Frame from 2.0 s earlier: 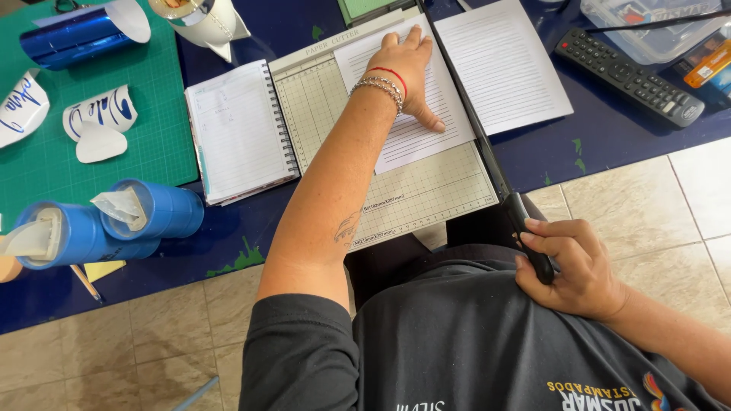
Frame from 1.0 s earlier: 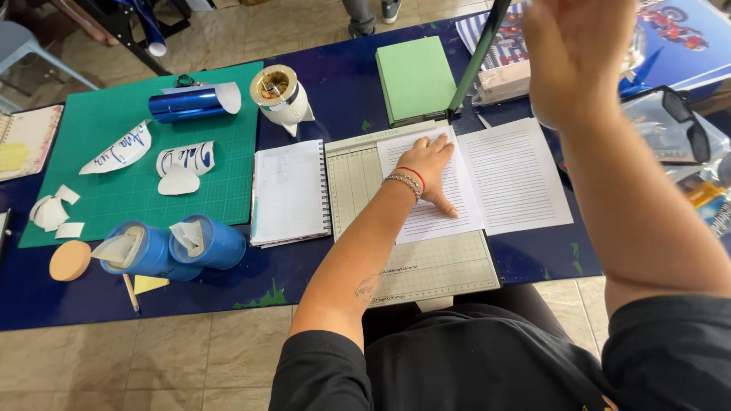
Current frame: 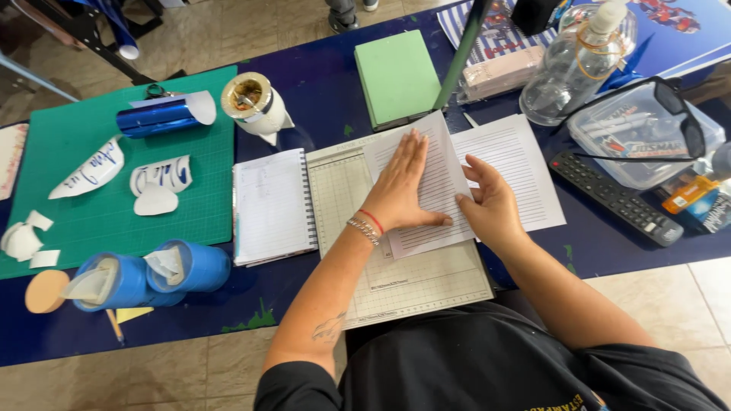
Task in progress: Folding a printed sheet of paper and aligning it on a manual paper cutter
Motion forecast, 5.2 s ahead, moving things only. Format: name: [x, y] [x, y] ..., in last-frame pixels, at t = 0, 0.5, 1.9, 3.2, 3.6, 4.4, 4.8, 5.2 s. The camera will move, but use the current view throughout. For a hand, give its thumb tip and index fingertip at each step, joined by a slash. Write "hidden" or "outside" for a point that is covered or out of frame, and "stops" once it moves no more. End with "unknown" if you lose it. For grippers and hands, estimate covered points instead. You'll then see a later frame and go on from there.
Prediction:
stack of lined white sheets: [423, 188] [523, 196] [418, 215] [401, 234] [402, 236] [371, 211] [411, 225] [415, 229]
left hand: [455, 227]/[424, 139] [489, 136]/[503, 117] [353, 240]/[351, 225] [364, 255]/[364, 242] [363, 260]/[365, 244] [347, 255]/[350, 236] [377, 255]/[383, 234] [386, 264]/[386, 244]
right hand: [459, 202]/[470, 157] [562, 215]/[569, 182] [468, 205]/[467, 192] [452, 204]/[445, 195] [453, 211]/[448, 200] [445, 230]/[459, 201] [438, 227]/[439, 206] [438, 230]/[441, 209]

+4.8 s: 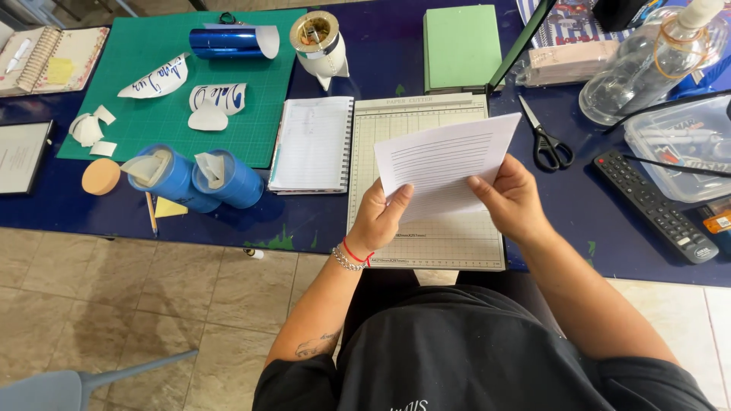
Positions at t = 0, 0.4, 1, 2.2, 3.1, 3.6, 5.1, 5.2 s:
stack of lined white sheets: [445, 167] [449, 172] [451, 174] [400, 142] [410, 170] [409, 169] [413, 195] [386, 207]
left hand: [407, 186]/[418, 168] [414, 195]/[419, 177] [410, 203]/[411, 185] [391, 162]/[380, 151] [397, 183]/[394, 170] [395, 185]/[390, 171] [390, 210]/[401, 187] [386, 212]/[396, 201]
right hand: [470, 177]/[476, 157] [469, 183]/[477, 162] [460, 187]/[470, 159] [471, 202]/[486, 160] [476, 212]/[461, 208] [473, 214]/[470, 189] [449, 255]/[438, 242] [413, 329]/[383, 271]

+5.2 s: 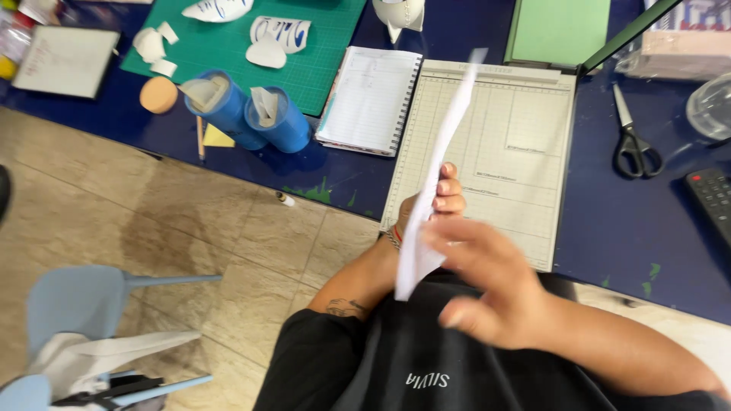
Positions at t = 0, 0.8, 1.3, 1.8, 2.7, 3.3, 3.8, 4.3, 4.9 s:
stack of lined white sheets: [439, 177] [512, 140] [515, 144] [473, 105] [489, 115] [541, 149] [536, 136] [534, 133] [535, 130]
left hand: [436, 182]/[451, 173] [475, 162]/[476, 147] [473, 171]/[474, 155] [453, 136]/[451, 124] [479, 134]/[470, 126] [509, 106]/[505, 94] [505, 97]/[509, 54] [584, 130]/[586, 99] [587, 133]/[582, 97]
right hand: [452, 309]/[431, 242] [533, 150]/[541, 133] [524, 157]/[540, 142] [517, 180]/[538, 148] [540, 186]/[548, 173] [579, 203]/[598, 182] [553, 204]/[570, 181] [546, 199]/[564, 176] [546, 196]/[562, 173]

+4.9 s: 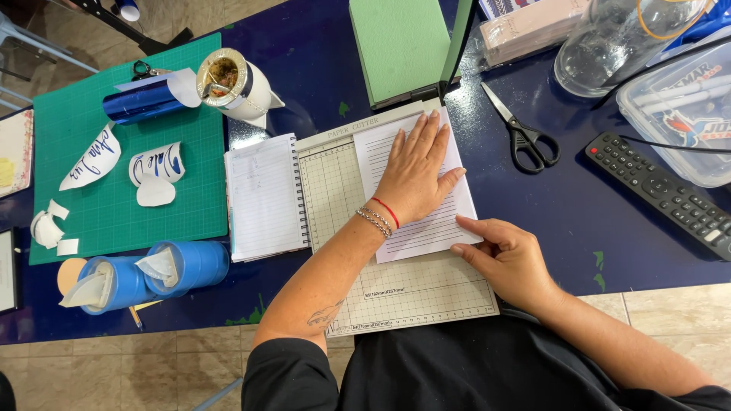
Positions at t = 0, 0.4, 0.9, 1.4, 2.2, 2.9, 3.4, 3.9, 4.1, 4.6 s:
stack of lined white sheets: [416, 185] [417, 186] [406, 187] [407, 190] [400, 194] stops
left hand: [464, 169]/[446, 129] [444, 174]/[427, 129] [398, 275]/[362, 209] [397, 264]/[367, 212] [401, 266]/[353, 207] [395, 267]/[358, 211] [398, 270]/[334, 208] [399, 272]/[326, 207] [400, 271]/[329, 207] [402, 272]/[334, 208]
right hand: [456, 248]/[460, 218] [456, 247]/[461, 218] [460, 245]/[464, 217] [458, 247]/[467, 211] [453, 254]/[469, 200] [459, 253]/[471, 198] [461, 250]/[471, 198] [458, 252]/[467, 198] [458, 252]/[468, 199] [460, 253]/[474, 205]

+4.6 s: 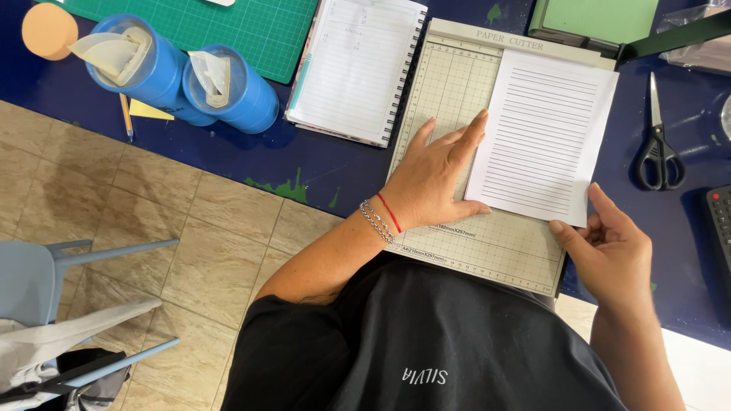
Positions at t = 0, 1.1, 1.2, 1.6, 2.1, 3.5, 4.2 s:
left hand: [488, 218]/[484, 114] [469, 190]/[448, 125] [471, 189]/[449, 126] [468, 186]/[452, 126] [471, 190]/[459, 128] stops
right hand: [558, 226]/[596, 188] [579, 226]/[597, 194] [580, 226]/[596, 194] [574, 228]/[592, 192] [564, 232]/[589, 192] [603, 238]/[597, 207] [593, 242]/[585, 212]

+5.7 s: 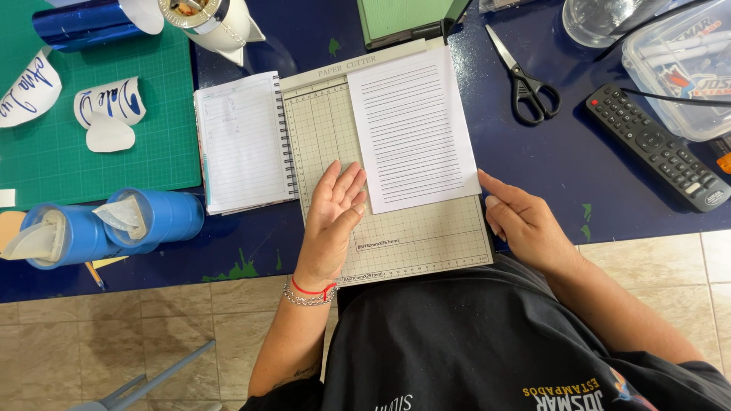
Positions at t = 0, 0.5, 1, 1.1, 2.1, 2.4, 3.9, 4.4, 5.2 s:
stack of lined white sheets: [413, 130] [414, 129] [410, 134] [411, 134] [413, 128] [414, 127] [402, 139] [403, 143] [406, 137]
left hand: [362, 210]/[337, 163] [359, 205]/[334, 160] [350, 146]/[322, 109] [353, 143]/[326, 105] [358, 137]/[328, 102] [358, 140]/[329, 103] [355, 220]/[336, 179] [363, 224]/[342, 181] [369, 227]/[341, 182]
right hand: [496, 199]/[483, 174] [503, 178]/[496, 148] [464, 140]/[475, 94] [463, 140]/[473, 94] [471, 133]/[478, 87] [477, 131]/[478, 84] [477, 213]/[480, 165] [471, 215]/[474, 172] [477, 216]/[479, 175]

